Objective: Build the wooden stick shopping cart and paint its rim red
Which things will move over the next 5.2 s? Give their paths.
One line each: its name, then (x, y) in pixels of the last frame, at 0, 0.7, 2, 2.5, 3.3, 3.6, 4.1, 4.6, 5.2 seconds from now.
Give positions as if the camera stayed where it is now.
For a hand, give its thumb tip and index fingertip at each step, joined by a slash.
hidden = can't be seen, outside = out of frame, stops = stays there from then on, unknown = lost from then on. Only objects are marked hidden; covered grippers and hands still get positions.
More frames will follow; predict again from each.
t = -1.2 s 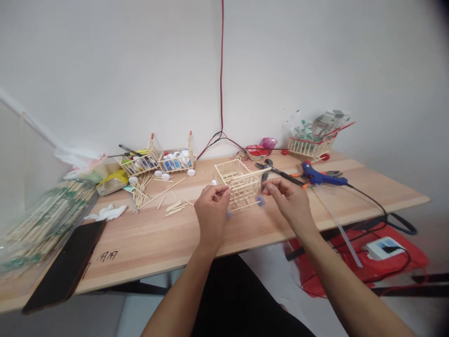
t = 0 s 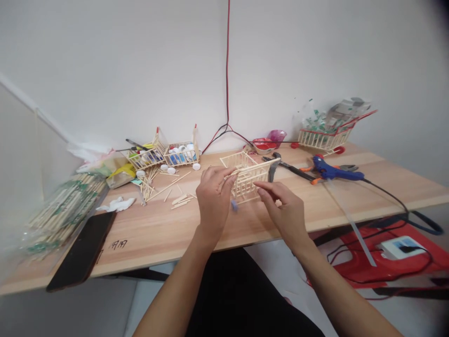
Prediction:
left hand: (235, 175)/(238, 170) (234, 173)/(240, 171) (237, 174)/(242, 175) (236, 175)/(242, 176) (221, 167)/(227, 159) (218, 169)/(231, 159) (215, 180)/(219, 171) (230, 201)/(230, 191) (233, 199)/(232, 192)
right hand: (261, 190)/(254, 184) (241, 183)/(237, 180) (238, 181)/(235, 182) (239, 182)/(235, 186) (271, 182)/(265, 181) (277, 177)/(272, 174) (274, 182)/(271, 178) (280, 193)/(277, 194) (282, 192)/(277, 190)

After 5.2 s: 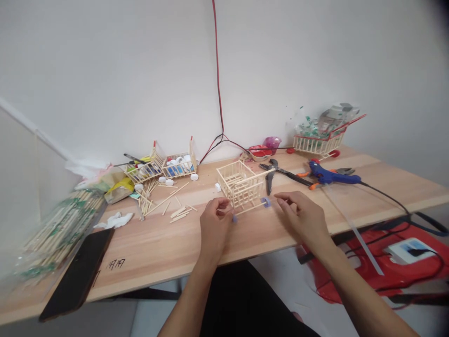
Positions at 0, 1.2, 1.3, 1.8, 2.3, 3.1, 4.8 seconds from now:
wooden stick cart basket: (241, 184) (240, 181) (239, 179) (230, 175) (216, 176) (205, 177) (206, 178)
blue hot glue gun: (330, 176) (330, 176) (330, 176) (330, 176) (330, 176) (330, 176) (338, 167)
left hand: (232, 210)/(230, 203) (231, 205)/(236, 203) (229, 203)/(234, 201) (222, 198)/(222, 196) (208, 197)/(206, 196) (196, 197)/(194, 195) (197, 200)/(194, 199)
right hand: (280, 200)/(276, 198) (263, 190)/(261, 190) (262, 188)/(260, 188) (256, 185)/(253, 181) (251, 196)/(245, 194) (246, 197)/(241, 191) (336, 178)/(335, 168)

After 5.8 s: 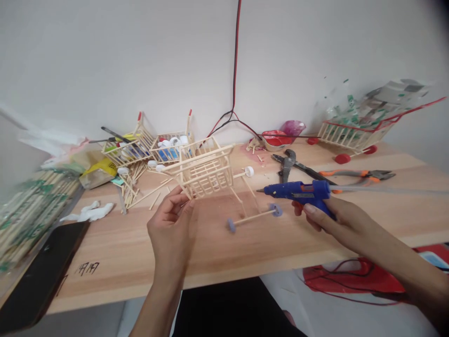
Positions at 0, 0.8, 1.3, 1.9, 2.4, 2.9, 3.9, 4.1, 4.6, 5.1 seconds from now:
blue hot glue gun: (330, 186) (301, 195) (299, 194) (301, 193) (303, 194) (302, 194) (303, 194) (307, 191) (283, 196) (281, 197)

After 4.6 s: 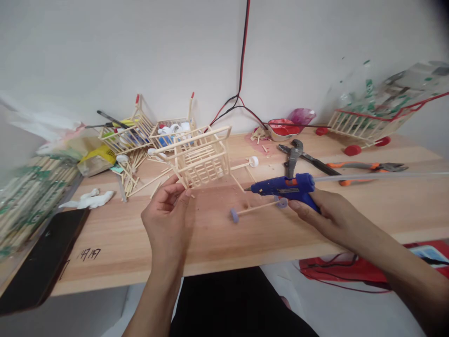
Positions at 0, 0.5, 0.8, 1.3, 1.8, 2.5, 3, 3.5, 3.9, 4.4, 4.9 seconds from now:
blue hot glue gun: (289, 187) (288, 188) (287, 186) (285, 184) (287, 186) (292, 189) (285, 186) (285, 186) (287, 187) (307, 179) (305, 181)
right hand: (288, 200)/(294, 208) (287, 201)/(300, 212) (285, 201)/(302, 213) (283, 198)/(298, 209) (285, 202)/(303, 212) (289, 205)/(311, 217) (282, 200)/(299, 210) (282, 201)/(300, 212) (284, 203)/(302, 214) (303, 196)/(335, 211) (303, 196)/(336, 211)

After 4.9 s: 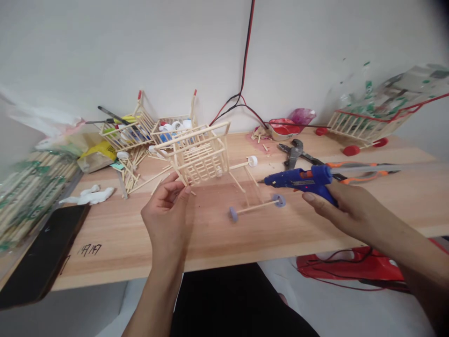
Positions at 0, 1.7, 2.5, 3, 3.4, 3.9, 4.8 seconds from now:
wooden stick cart basket: (201, 156) (219, 156) (251, 166) (252, 165) (258, 160) (259, 162) (248, 169)
blue hot glue gun: (305, 180) (373, 168) (377, 171) stops
left hand: (191, 185)/(187, 183) (205, 189)/(197, 186) (232, 206)/(237, 205) (237, 203)/(244, 203) (221, 191)/(222, 176) (217, 177)/(222, 167) (213, 175)/(220, 164)
right hand: (304, 194)/(335, 209) (397, 154)/(374, 158) (289, 178)/(286, 175) (287, 176)/(286, 185) (294, 167)/(291, 178) (295, 170)/(294, 181) (278, 179)/(277, 189)

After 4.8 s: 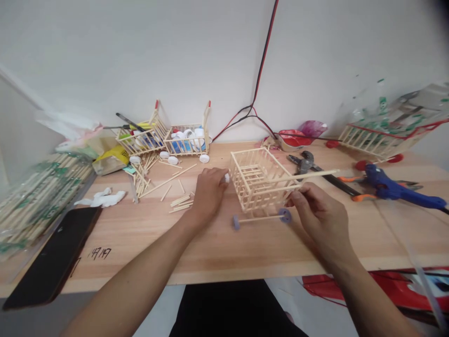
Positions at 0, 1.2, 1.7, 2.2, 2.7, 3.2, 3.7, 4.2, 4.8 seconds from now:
left hand: (223, 183)/(230, 172) (222, 183)/(229, 173) (223, 183)/(230, 174) (215, 183)/(225, 173) (230, 213)/(243, 189) (238, 212)/(240, 190) (225, 214)/(228, 190) (233, 218)/(235, 199) (237, 217)/(235, 193)
right hand: (291, 193)/(289, 202) (290, 197)/(289, 207) (291, 197)/(289, 208) (291, 197)/(289, 205) (291, 196)/(291, 206) (289, 198)/(289, 204) (293, 198)/(289, 200) (300, 199)/(291, 195) (290, 198)/(287, 202)

